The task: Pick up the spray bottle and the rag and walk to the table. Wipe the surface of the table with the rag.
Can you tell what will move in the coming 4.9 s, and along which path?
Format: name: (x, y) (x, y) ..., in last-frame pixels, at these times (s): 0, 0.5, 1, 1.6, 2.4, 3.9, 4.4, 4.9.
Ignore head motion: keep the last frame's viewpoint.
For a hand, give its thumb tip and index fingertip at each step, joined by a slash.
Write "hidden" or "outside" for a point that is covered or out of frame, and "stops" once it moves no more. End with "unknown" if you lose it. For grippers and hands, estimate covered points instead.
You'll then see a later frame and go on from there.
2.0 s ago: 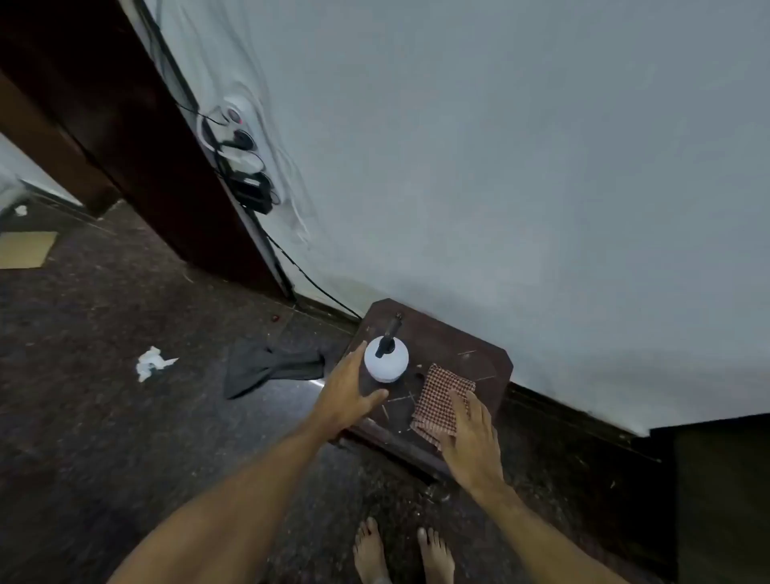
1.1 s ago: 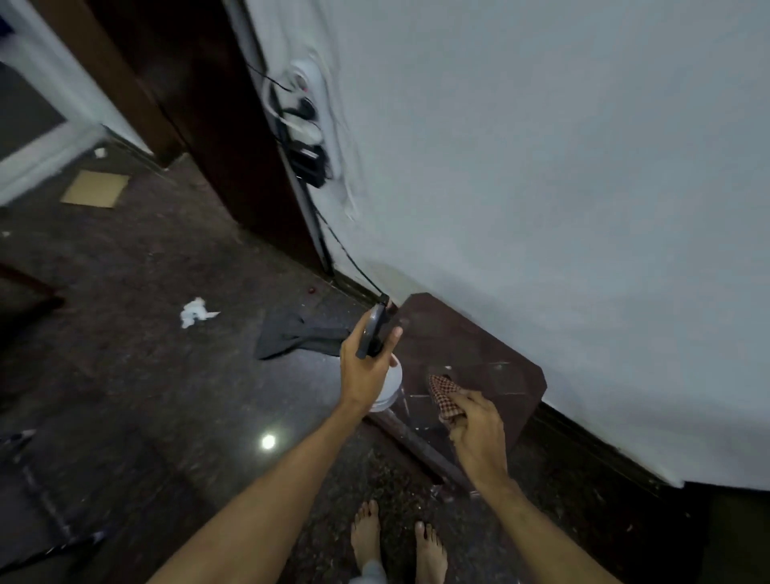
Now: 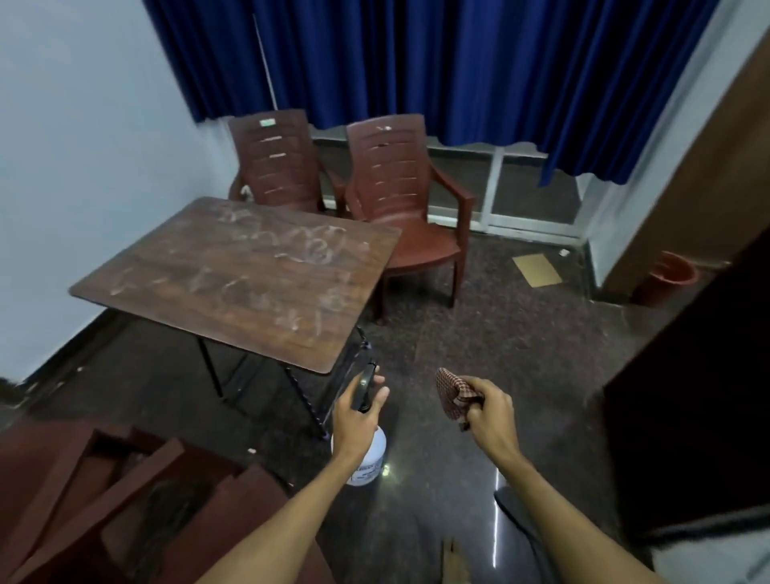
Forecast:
white spray bottle with black nozzle: (362, 441) (339, 349) (301, 285) (280, 259) (273, 240) (255, 237) (208, 223) (198, 220)
red checkered rag: (455, 395) (405, 291) (371, 249) (355, 235) (358, 233) (331, 239) (284, 214) (257, 216)
left hand: (386, 388)/(381, 373) (354, 305)/(347, 306) (322, 255)/(317, 256) (310, 237)/(301, 237) (302, 224)/(297, 223) (285, 218)/(278, 221) (237, 203)/(230, 210) (227, 200)/(221, 205)
right hand: (482, 413)/(456, 385) (425, 299)/(408, 285) (384, 256)/(377, 243) (361, 246)/(359, 233) (345, 245)/(351, 237) (323, 257)/(329, 244) (271, 221)/(283, 212) (252, 226)/(254, 217)

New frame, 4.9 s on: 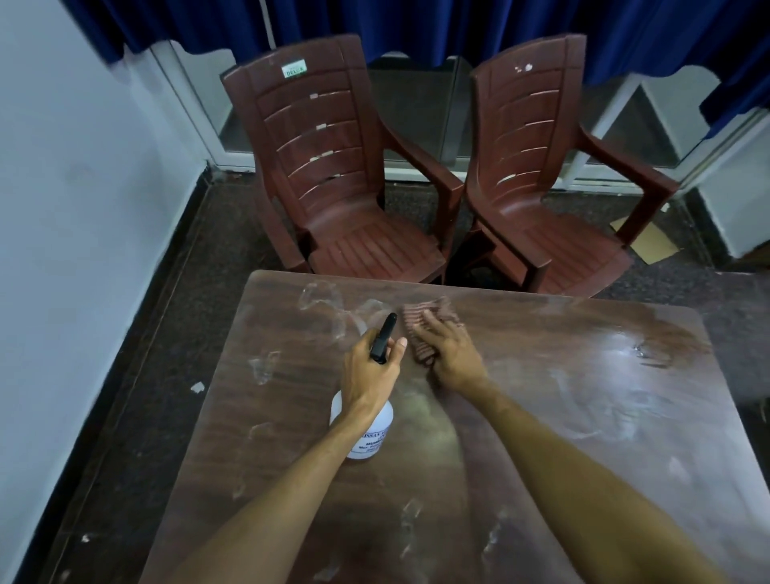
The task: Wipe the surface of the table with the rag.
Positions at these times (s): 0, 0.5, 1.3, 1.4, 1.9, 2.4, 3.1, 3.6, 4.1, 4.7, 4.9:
white spray bottle with black nozzle: (365, 409) (439, 440) (448, 458) (421, 454) (252, 427) (206, 414) (221, 407) (319, 449) (295, 539) (156, 507) (139, 498)
red checkered rag: (430, 329) (560, 362) (556, 358) (523, 354) (373, 310) (294, 279) (319, 310) (457, 354) (445, 370) (272, 337) (245, 329)
left hand: (403, 338)/(393, 352) (480, 368)/(471, 379) (479, 374)/(470, 399) (446, 368)/(441, 396) (282, 346)/(275, 365) (232, 334)/(225, 352) (249, 328)/(243, 335) (354, 368)/(345, 387) (325, 434)/(315, 466) (192, 411)/(183, 429) (177, 403)/(167, 420)
right hand: (440, 363)/(418, 328) (557, 399)/(540, 364) (560, 393)/(540, 362) (529, 391)/(511, 359) (359, 341)/(350, 305) (293, 306)/(278, 276) (318, 346)/(301, 312) (456, 397)/(440, 359) (434, 415)/(420, 377) (250, 370)/(251, 338) (240, 365)/(233, 331)

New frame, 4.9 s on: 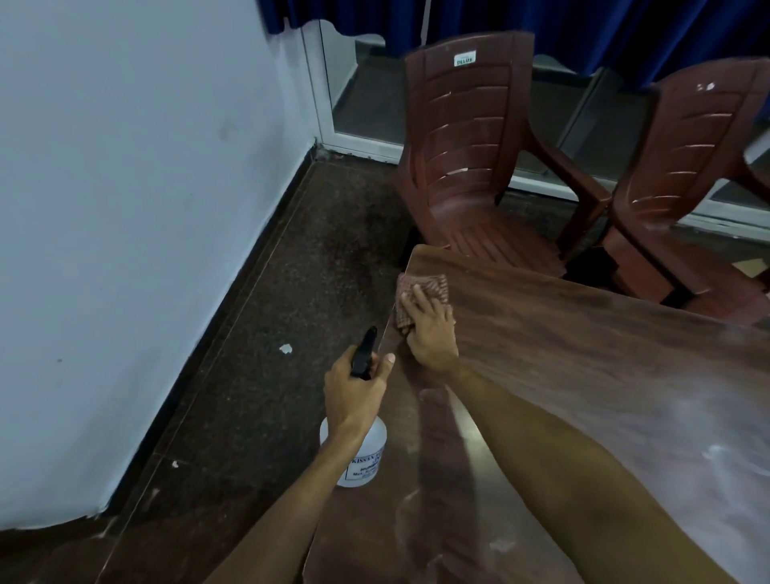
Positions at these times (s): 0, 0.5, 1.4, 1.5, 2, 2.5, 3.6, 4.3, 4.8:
white spray bottle with black nozzle: (356, 435) (426, 483) outside outside (343, 545) outside outside outside outside
red checkered rag: (421, 300) (527, 408) (605, 415) (516, 426) (422, 357) (457, 426) (424, 495) (336, 523) outside
left hand: (390, 355)/(380, 369) (477, 407)/(463, 422) (524, 516)/(512, 530) (499, 505)/(488, 522) (379, 444)/(369, 458) (393, 483)/(380, 498) (383, 578)/outside (305, 579)/outside outside
right hand: (415, 333)/(405, 300) (534, 457)/(510, 413) (578, 452)/(567, 413) (522, 480)/(493, 433) (410, 398)/(398, 367) (458, 480)/(437, 430) (441, 555)/(406, 500) (343, 579)/(320, 519) outside

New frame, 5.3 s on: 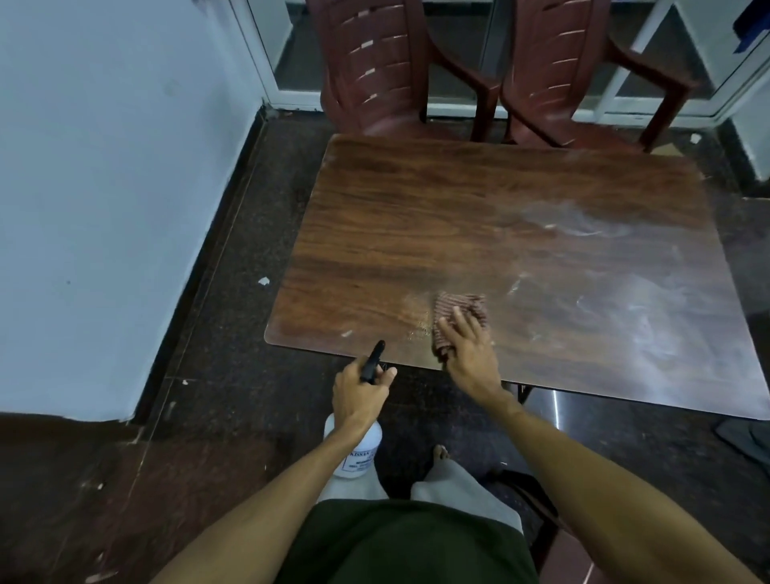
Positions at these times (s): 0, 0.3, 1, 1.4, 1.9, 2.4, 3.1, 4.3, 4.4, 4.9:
white spray bottle with black nozzle: (356, 431) (303, 415) (281, 383) (363, 390) (488, 368) (488, 314) (455, 244) (448, 388) (451, 400) (410, 451)
red checkered rag: (458, 321) (357, 321) (356, 325) (466, 339) (640, 311) (546, 264) (531, 187) (489, 327) (545, 316) (475, 324)
left hand: (394, 370)/(383, 380) (327, 353)/(323, 355) (312, 333)/(307, 334) (400, 343)/(397, 345) (524, 313)/(519, 322) (520, 264)/(512, 271) (481, 205)/(476, 208) (472, 329)/(468, 335) (477, 341)/(473, 348) (435, 384)/(431, 393)
right hand: (451, 355)/(443, 322) (360, 358)/(345, 327) (359, 367)/(340, 327) (460, 377)/(450, 342) (626, 340)/(618, 316) (561, 291)/(538, 266) (519, 208)/(513, 192) (507, 366)/(482, 339) (546, 354)/(529, 325) (474, 356)/(460, 325)

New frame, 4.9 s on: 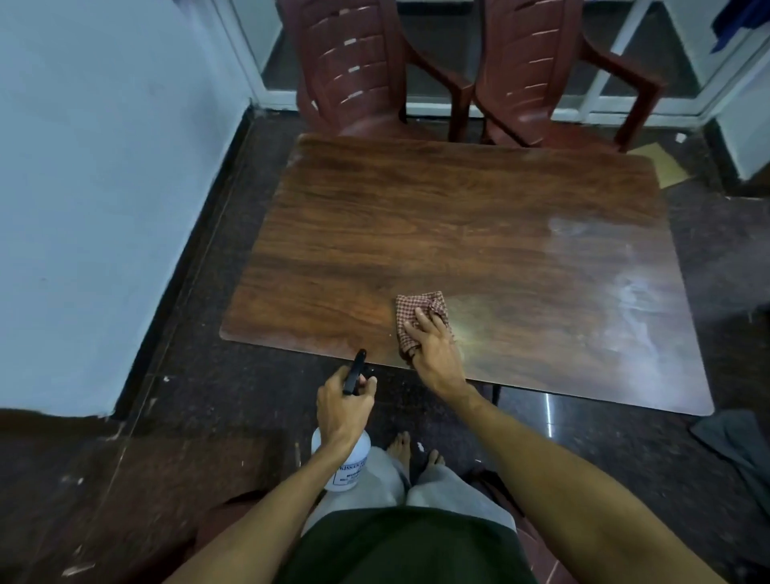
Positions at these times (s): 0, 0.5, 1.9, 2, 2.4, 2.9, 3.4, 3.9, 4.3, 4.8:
white spray bottle with black nozzle: (343, 443) (282, 431) (431, 437) (437, 423) (473, 394) (533, 356) (597, 309) (576, 270) (551, 255) (588, 274)
red checkered rag: (421, 320) (336, 329) (541, 357) (545, 350) (619, 345) (616, 296) (634, 261) (605, 208) (559, 215) (632, 226)
left hand: (373, 379)/(367, 387) (299, 366)/(293, 372) (474, 389)/(469, 395) (483, 379)/(477, 384) (514, 356)/(512, 356) (561, 306)/(560, 314) (614, 258)/(614, 266) (591, 227)/(589, 231) (566, 213)/(564, 217) (603, 233)/(604, 235)
right hand: (419, 351)/(408, 322) (337, 368)/(321, 335) (531, 389)/(523, 355) (546, 384)/(533, 350) (605, 376)/(598, 343) (619, 326)/(601, 293) (643, 290)/(621, 261) (600, 230)/(581, 216) (572, 241)/(547, 224) (647, 251)/(619, 232)

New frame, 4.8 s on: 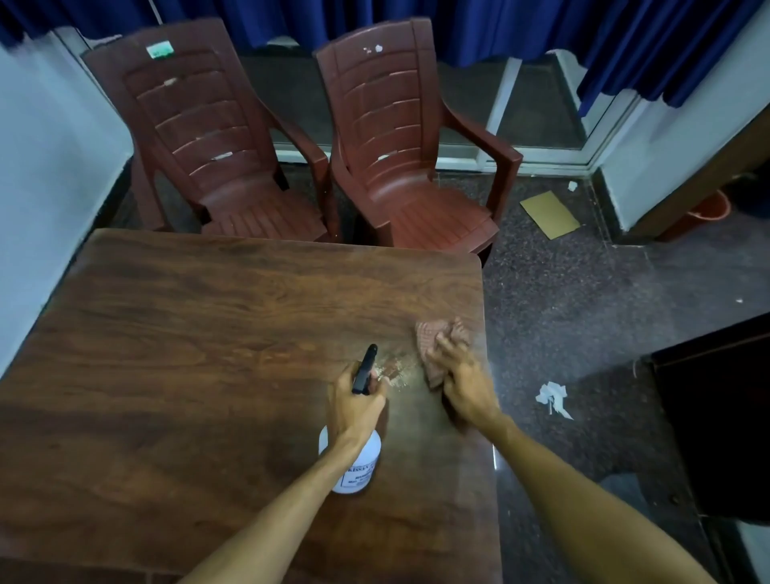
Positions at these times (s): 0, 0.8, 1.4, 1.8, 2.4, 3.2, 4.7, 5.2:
white spray bottle with black nozzle: (353, 443) (330, 556) outside outside outside outside outside outside
red checkered rag: (442, 349) (416, 382) (337, 449) (434, 501) (389, 504) (388, 556) (441, 560) (434, 562)
left hand: (381, 382)/(377, 388) (358, 461)/(353, 478) (277, 504)/(265, 518) (312, 568)/outside outside outside outside outside
right hand: (453, 382)/(431, 354) (413, 419)/(396, 388) (345, 488)/(327, 451) (427, 553)/(418, 498) (367, 552)/(361, 507) outside/(372, 548) outside/(426, 565) outside/(417, 572)

